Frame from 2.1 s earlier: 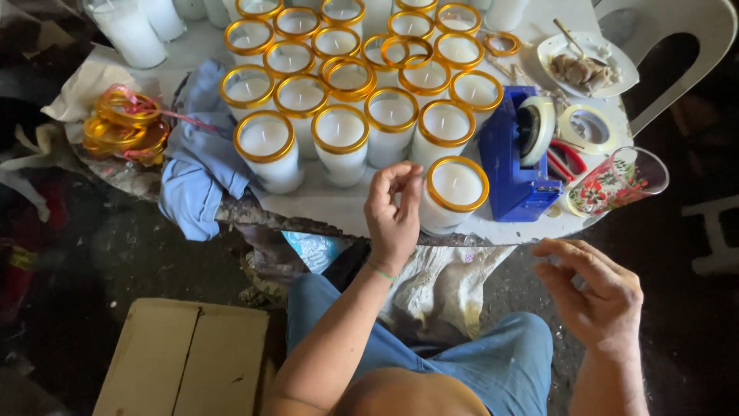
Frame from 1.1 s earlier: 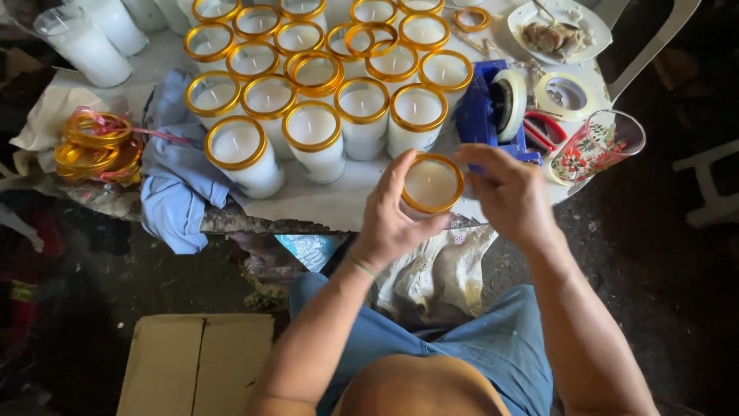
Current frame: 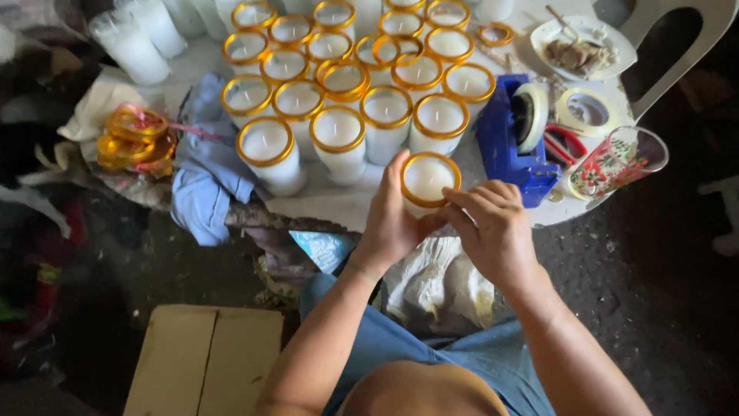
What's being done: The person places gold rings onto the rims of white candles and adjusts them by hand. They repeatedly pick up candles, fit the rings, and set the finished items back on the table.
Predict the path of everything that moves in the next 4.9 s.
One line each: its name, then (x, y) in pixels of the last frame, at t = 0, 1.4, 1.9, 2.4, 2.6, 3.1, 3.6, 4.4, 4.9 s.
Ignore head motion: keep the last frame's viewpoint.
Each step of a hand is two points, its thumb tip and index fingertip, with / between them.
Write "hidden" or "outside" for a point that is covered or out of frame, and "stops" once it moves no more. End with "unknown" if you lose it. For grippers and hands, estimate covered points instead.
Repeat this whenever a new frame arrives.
white glass candle with gold rim: (428, 186) (413, 180) (425, 195) (432, 186) (434, 183) (437, 176) stops
left hand: (451, 222)/(408, 147) (433, 206)/(391, 143) (431, 238)/(424, 155) (453, 215)/(419, 145) (454, 212)/(419, 142) (467, 206)/(407, 149) (533, 199)/(550, 216) (513, 208)/(525, 214) (392, 175)/(397, 174)
right hand: (446, 207)/(450, 197) (446, 227)/(443, 230) (449, 199)/(470, 161) (453, 196)/(460, 159) (458, 195)/(469, 156) (539, 156)/(556, 129) outside/(635, 405) (559, 337)/(563, 320) (537, 258)/(543, 252)

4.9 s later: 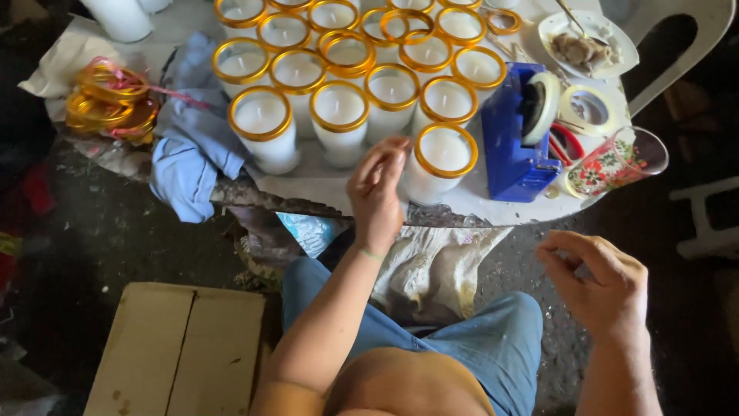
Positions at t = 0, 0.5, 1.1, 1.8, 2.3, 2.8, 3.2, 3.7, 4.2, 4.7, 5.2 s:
white glass candle with gold rim: (440, 162) (440, 162) (441, 179) (418, 175) (414, 178) (416, 185) (407, 173) (403, 138) stops
left hand: (400, 156)/(405, 155) (427, 175)/(421, 126) (451, 215)/(425, 143) (443, 205)/(401, 130) (448, 212)/(390, 137) (434, 224)/(409, 142) (403, 218)/(376, 142) (397, 183)/(365, 158) (390, 170)/(366, 171) outside (136, 8)/outside
right hand: (540, 249)/(548, 244) (518, 274)/(524, 264) (507, 186)/(523, 160) (473, 253)/(478, 263) (444, 193)/(442, 175) (451, 187)/(461, 161) (445, 167)/(446, 151) (434, 167)/(443, 146) (423, 177)/(429, 166) (424, 190)/(430, 178) (418, 191)/(424, 180)

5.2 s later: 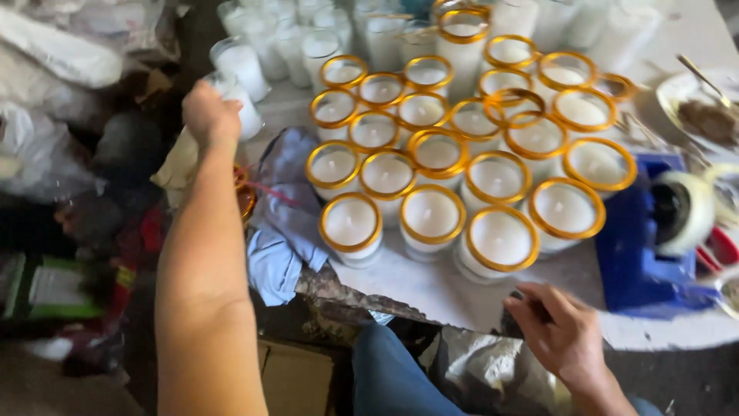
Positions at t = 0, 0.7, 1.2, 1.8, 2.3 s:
plain white glass candle: (237, 107) (365, 299) (517, 328) (518, 318) (536, 364)
gold ring: (514, 107) (514, 107) (514, 107) (639, 244) (666, 374)
left hand: (241, 105)/(218, 96) (342, 327)/(317, 320) (520, 359)/(502, 338) (537, 370)/(490, 299) (526, 369)/(534, 343)
right hand: (511, 303)/(519, 291) (535, 301)/(538, 291) (560, 158)/(555, 138) (644, 269)/(658, 290) (692, 397)/(716, 359)

